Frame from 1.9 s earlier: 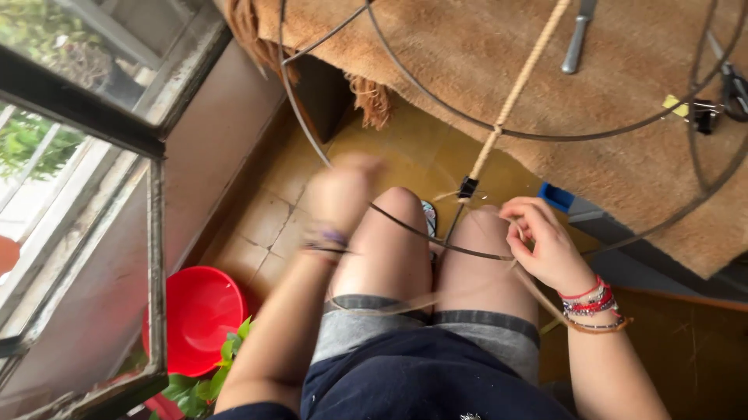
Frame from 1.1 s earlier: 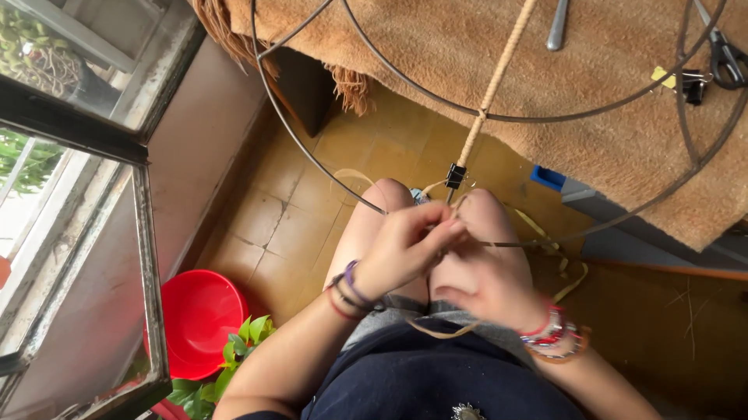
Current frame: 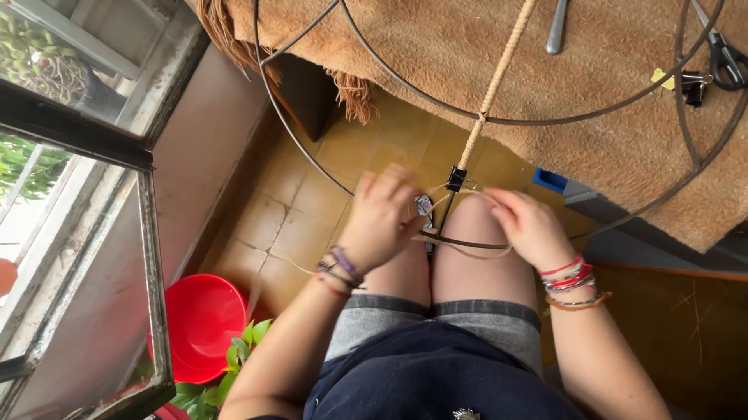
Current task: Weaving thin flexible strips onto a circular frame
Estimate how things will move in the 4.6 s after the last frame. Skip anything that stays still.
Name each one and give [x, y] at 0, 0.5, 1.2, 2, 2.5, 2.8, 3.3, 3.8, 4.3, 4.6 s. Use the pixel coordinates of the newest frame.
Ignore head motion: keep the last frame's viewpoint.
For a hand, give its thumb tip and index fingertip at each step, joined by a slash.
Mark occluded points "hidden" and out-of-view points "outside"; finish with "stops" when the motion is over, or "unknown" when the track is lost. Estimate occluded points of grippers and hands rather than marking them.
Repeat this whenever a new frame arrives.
thin tan weaving strip: [485, 255] [451, 242] [446, 249] [411, 228] [364, 144] [340, 177] [404, 232] [416, 262] [468, 220] [420, 235]
black binder clip: [456, 180] [456, 180] [456, 180] [456, 180] [462, 177] [466, 146] [468, 140] stops
left hand: [424, 218]/[420, 194] [462, 260]/[449, 259] [295, 180]/[293, 189] [192, 170]/[166, 128] [428, 188]/[423, 196] [432, 211]/[428, 213] [365, 234]/[368, 244] [437, 180]/[450, 140] [476, 260]/[471, 263] [368, 187]/[368, 196]
right hand: [493, 208]/[486, 193] [490, 241]/[489, 269] [508, 217]/[510, 249] [482, 252]/[453, 252] [477, 183]/[475, 180] [481, 158]/[477, 160] [467, 198]/[451, 200] [465, 179]/[464, 181] [483, 200]/[438, 205] [467, 204]/[449, 200]

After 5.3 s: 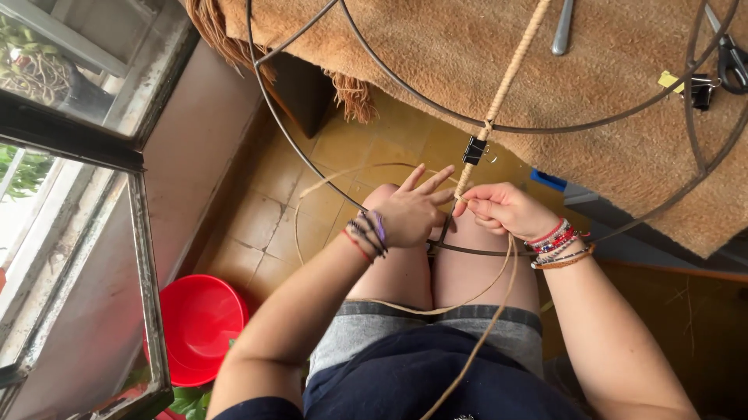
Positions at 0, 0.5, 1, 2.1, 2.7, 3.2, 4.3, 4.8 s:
thin tan weaving strip: [479, 294] [485, 286] [467, 219] [458, 275] [446, 181] [440, 172] [444, 267] [478, 243]
left hand: [430, 225]/[446, 226] [456, 201]/[476, 154] [480, 255]/[464, 261] [429, 219]/[450, 183] [397, 191]/[440, 149] [445, 203]/[441, 203] [377, 187]/[395, 163] [444, 215]/[430, 224]
right hand: [470, 202]/[458, 208] [462, 188]/[462, 199] [499, 224]/[517, 186] [467, 201]/[458, 212] [480, 200]/[469, 210] [473, 192]/[474, 183] [473, 204]/[461, 210] [471, 195]/[467, 190]

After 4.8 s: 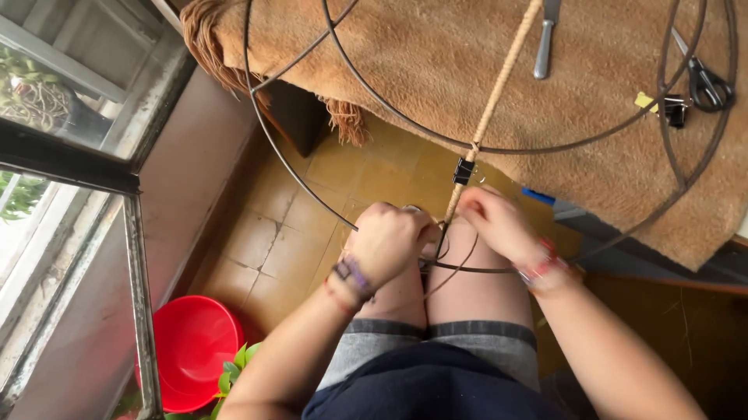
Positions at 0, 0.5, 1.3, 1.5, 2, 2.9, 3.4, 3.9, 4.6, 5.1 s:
thin tan weaving strip: [467, 257] [453, 229] [442, 262] [410, 256] [423, 297] [452, 325] [453, 249] [413, 252] [427, 261] [438, 290]
left hand: [432, 230]/[420, 238] [428, 258]/[413, 268] [399, 226]/[382, 229] [334, 187]/[342, 124] [292, 208]/[276, 204] [433, 220]/[455, 174] [469, 301]/[451, 303] [353, 193]/[344, 213] [473, 321]/[489, 314] [442, 231]/[450, 194]
right hand: [461, 210]/[456, 205] [455, 230]/[441, 234] [452, 229]/[442, 236] [454, 226]/[443, 234] [452, 226]/[442, 233] [452, 210]/[448, 213] [467, 232]/[440, 235] [454, 228]/[443, 229] [449, 223]/[441, 229] [447, 212]/[448, 222]

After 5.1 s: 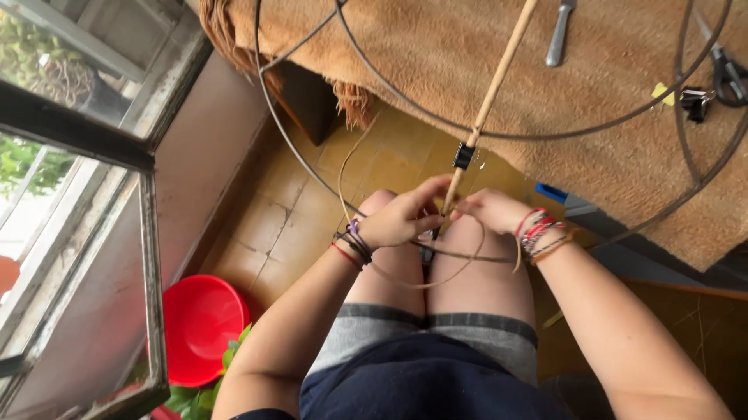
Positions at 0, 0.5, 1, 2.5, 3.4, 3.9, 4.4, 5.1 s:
thin tan weaving strip: [438, 282] [456, 237] [439, 244] [452, 277] [460, 311] [489, 301] [435, 248] [445, 297]
left hand: [445, 222]/[454, 186] [468, 284]/[459, 283] [431, 225]/[414, 244] [430, 295]/[430, 256] [406, 225]/[403, 166] [431, 229]/[420, 230] [464, 304]/[453, 314] [404, 232]/[414, 205]
right hand: [453, 206]/[453, 216] [474, 234]/[456, 236] [455, 224]/[449, 230] [451, 217]/[447, 221] [472, 221]/[467, 224] [465, 205]/[464, 192] [482, 238]/[452, 228] [471, 222]/[464, 230]

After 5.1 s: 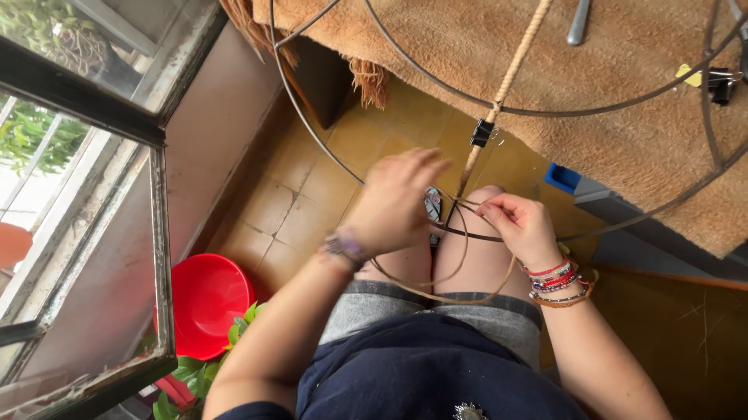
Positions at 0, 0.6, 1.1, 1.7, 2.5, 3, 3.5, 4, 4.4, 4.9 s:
thin tan weaving strip: [456, 274] [457, 253] [455, 181] [417, 227] [452, 263] [460, 242] [462, 218] [415, 248] [448, 277] [409, 132]
left hand: [417, 207]/[429, 180] [419, 194]/[423, 146] [454, 226]/[446, 227] [321, 215]/[312, 236] [393, 218]/[387, 149] [448, 211]/[438, 208] [469, 262]/[446, 266] [366, 192]/[378, 181] [367, 196]/[372, 161] [448, 212]/[460, 202]
right hand: [484, 201]/[477, 208] [484, 203]/[488, 221] [485, 209]/[486, 190] [488, 236]/[486, 243] [497, 223]/[507, 235] [480, 211]/[476, 209] [472, 247]/[466, 241] [483, 238]/[483, 240] [489, 215]/[497, 235] [469, 218]/[478, 230]

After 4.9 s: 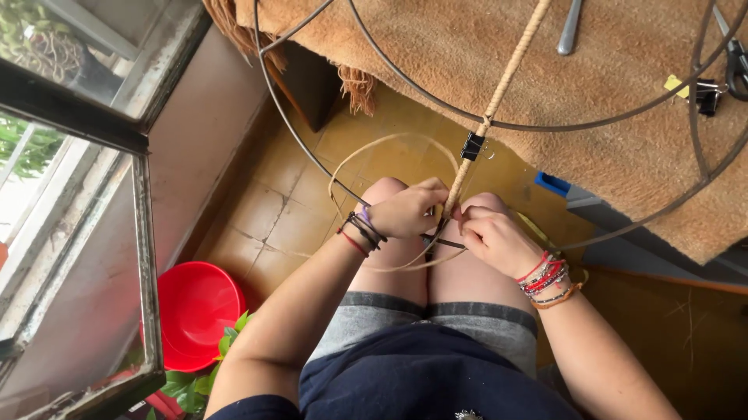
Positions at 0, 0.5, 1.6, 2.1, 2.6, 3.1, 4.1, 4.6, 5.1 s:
thin tan weaving strip: [397, 138] [427, 273] [405, 265] [419, 291] [422, 291] [447, 225] [401, 156] [421, 267] [423, 262]
left hand: [437, 217]/[450, 208] [443, 221]/[454, 206] [330, 237]/[314, 234] [367, 183]/[363, 159] [439, 225]/[450, 210] [432, 231]/[424, 235] [430, 241]/[448, 196] [445, 222]/[441, 218] [421, 190]/[441, 176]
right hand: [458, 225]/[468, 236] [459, 228]/[467, 235] [468, 258]/[469, 253] [480, 250]/[485, 258] [461, 232]/[469, 239] [485, 232]/[458, 228] [462, 256]/[461, 253] [468, 256]/[470, 258] [471, 246]/[489, 257]

